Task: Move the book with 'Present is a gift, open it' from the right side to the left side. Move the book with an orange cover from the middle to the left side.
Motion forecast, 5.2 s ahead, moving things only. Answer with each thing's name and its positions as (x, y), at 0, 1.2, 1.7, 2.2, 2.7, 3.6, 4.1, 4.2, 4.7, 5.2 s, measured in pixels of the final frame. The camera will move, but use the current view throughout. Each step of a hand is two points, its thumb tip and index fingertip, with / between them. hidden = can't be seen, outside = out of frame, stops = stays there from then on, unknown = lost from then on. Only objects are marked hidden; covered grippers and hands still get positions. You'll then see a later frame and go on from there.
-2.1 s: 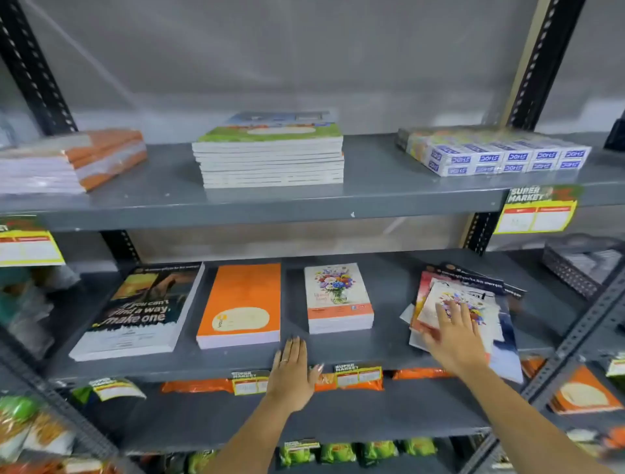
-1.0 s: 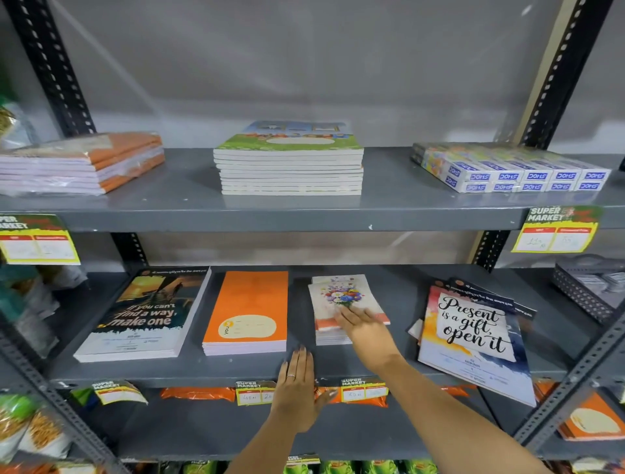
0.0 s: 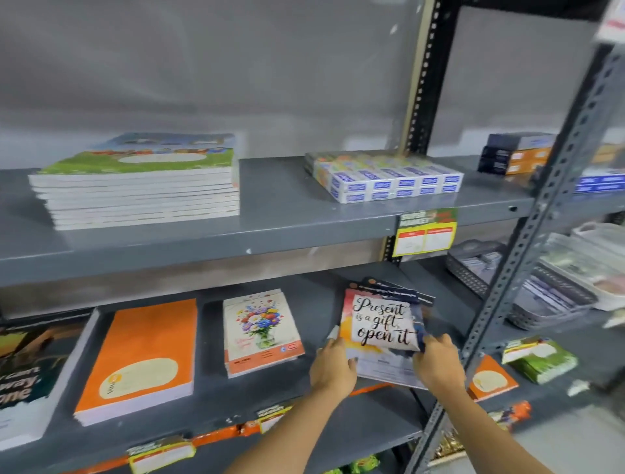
'Present is a gift, open it' book: (382, 332) (236, 302) outside outside outside stops
orange notebook with oval label: hidden (369, 322) (369, 322) (369, 322) (369, 322) (387, 330) (286, 295) (241, 301) (138, 358) (135, 357)
left hand: (353, 356)/(345, 339) (219, 342)/(209, 337) outside outside (243, 335)/(247, 318) (353, 352)/(351, 349) (245, 332)/(249, 335) (192, 346)/(198, 352) (70, 418)/(65, 437) (157, 348)/(143, 318)
right hand: (421, 355)/(424, 344) (303, 316)/(307, 319) (62, 368)/(49, 387) (42, 404)/(58, 400) (333, 332)/(330, 341) (425, 368)/(440, 372) (309, 325)/(312, 319) (262, 329)/(266, 322) (160, 389)/(175, 378) (235, 343)/(231, 340)

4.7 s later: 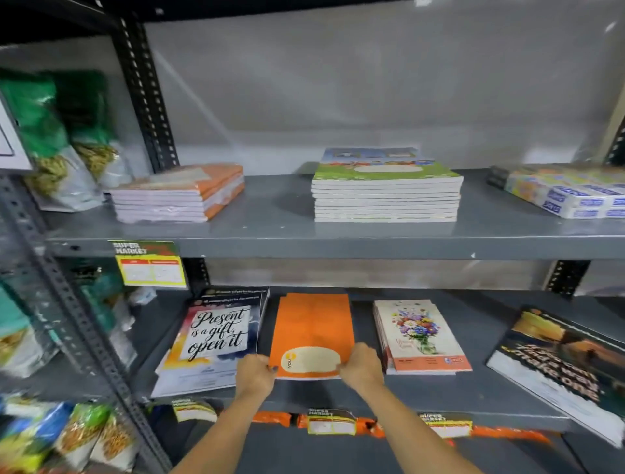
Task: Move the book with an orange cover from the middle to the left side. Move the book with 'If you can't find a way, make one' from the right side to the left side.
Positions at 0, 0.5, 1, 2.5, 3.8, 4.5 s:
dark 'If you can't find a way, make one' book: (566, 371) (566, 371) (580, 365) (204, 343) (204, 330) (207, 327)
left hand: (275, 369)/(275, 382) (343, 330)/(330, 302) (543, 383)/(512, 352) (156, 386)/(141, 396) (159, 373)/(161, 346) (172, 378)/(168, 362)
right hand: (338, 366)/(346, 360) (411, 341)/(404, 338) outside (247, 359)/(248, 364) (248, 359)/(242, 361) (243, 366)/(240, 358)

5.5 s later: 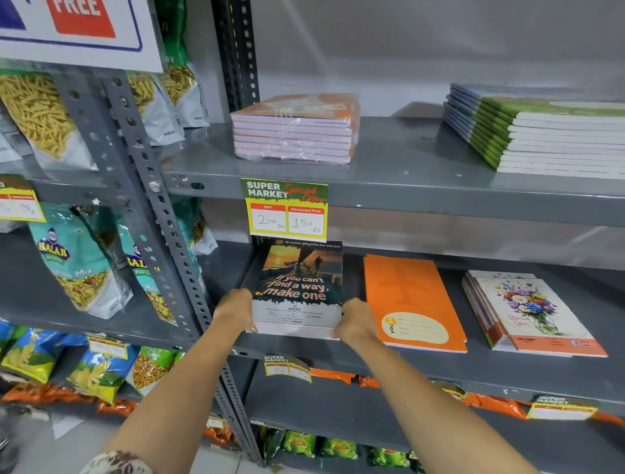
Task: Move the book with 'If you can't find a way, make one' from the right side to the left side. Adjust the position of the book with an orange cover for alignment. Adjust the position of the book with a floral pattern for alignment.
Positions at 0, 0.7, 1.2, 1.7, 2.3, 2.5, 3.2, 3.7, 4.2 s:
small white floral notebook: (534, 312) (534, 312) (534, 312) (534, 312) (534, 312) (534, 312) (531, 313) (522, 307) (517, 303)
left hand: (256, 336)/(244, 319) (264, 332)/(248, 305) (385, 353)/(375, 322) (392, 339)/(379, 312) (388, 334)/(377, 312) (387, 334)/(377, 314) (537, 358)/(520, 320) (523, 344)/(508, 327) (517, 338)/(502, 325)
right hand: (328, 336)/(335, 321) (332, 329)/(338, 315) (455, 364)/(449, 329) (467, 341)/(452, 323) (462, 338)/(454, 322) (461, 339)/(452, 322) (597, 364)/(583, 341) (595, 346)/(576, 334) (587, 339)/(573, 331)

